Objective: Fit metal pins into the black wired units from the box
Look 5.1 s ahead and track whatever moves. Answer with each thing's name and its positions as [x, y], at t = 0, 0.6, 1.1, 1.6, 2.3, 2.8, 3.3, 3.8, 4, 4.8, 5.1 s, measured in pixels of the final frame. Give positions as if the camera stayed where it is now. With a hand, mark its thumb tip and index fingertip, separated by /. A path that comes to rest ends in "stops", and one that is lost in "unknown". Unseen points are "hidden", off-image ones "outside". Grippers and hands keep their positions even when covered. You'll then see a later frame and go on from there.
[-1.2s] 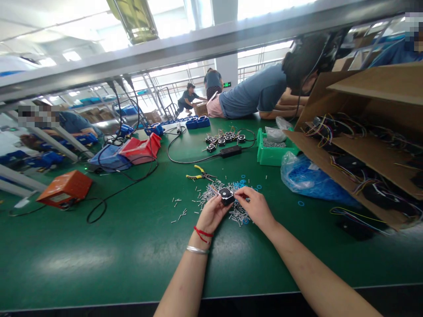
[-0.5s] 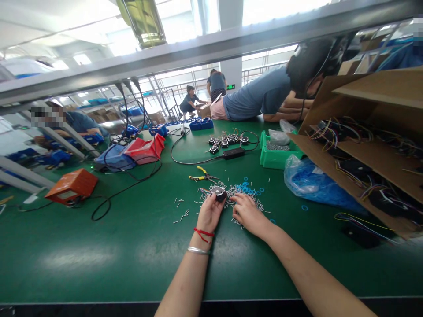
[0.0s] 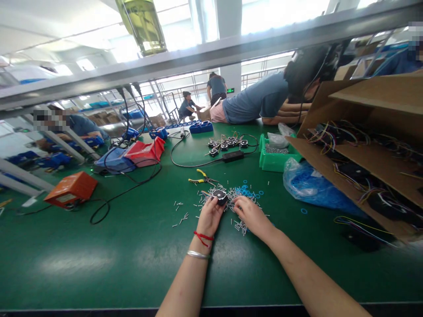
black wired unit: [220, 196] [225, 197] [226, 198] [225, 198] [216, 202] [225, 208] [220, 206] stops
left hand: [217, 199]/[218, 194] [224, 203]/[220, 194] [226, 204]/[221, 193] [224, 203]/[222, 196] [211, 202]/[218, 198] [220, 205]/[229, 207] [214, 204]/[227, 205] [214, 200]/[226, 202] stops

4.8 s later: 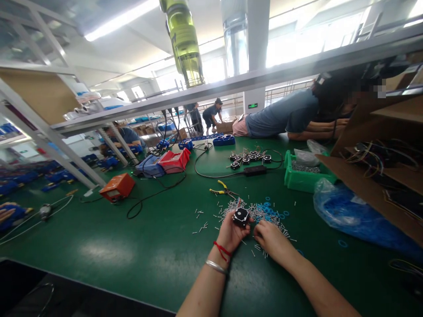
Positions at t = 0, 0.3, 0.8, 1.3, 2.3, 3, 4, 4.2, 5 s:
black wired unit: [241, 217] [242, 218] [243, 223] [245, 230] [234, 214] [236, 215] [245, 220] stops
left hand: [235, 211]/[249, 214] [237, 211]/[250, 215] [238, 213]/[255, 222] [242, 217]/[260, 234] [229, 208]/[241, 210] [232, 210]/[242, 211] [239, 213]/[253, 220] [241, 213]/[254, 221] [239, 213]/[252, 218]
right hand: [257, 236]/[255, 237] [258, 224]/[256, 227] [259, 219]/[255, 218] [258, 222]/[255, 222] [259, 234]/[259, 234] [260, 234]/[260, 234] [258, 222]/[256, 221] [258, 223]/[258, 223] [256, 218]/[254, 214]

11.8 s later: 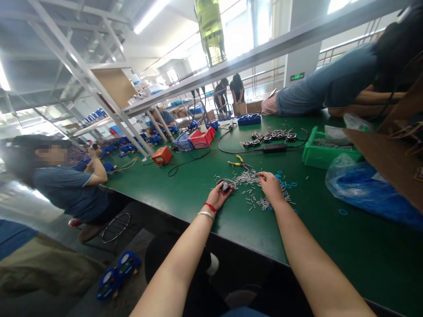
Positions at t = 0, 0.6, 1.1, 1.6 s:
black wired unit: [225, 187] [225, 186] [239, 177] [242, 181]
left hand: [222, 184]/[225, 182] [222, 184]/[226, 183] [234, 172]/[241, 172] [240, 175]/[246, 175]
right hand: [262, 177]/[258, 175] [265, 183]/[265, 184] [257, 177]/[259, 179] [244, 176]/[243, 176]

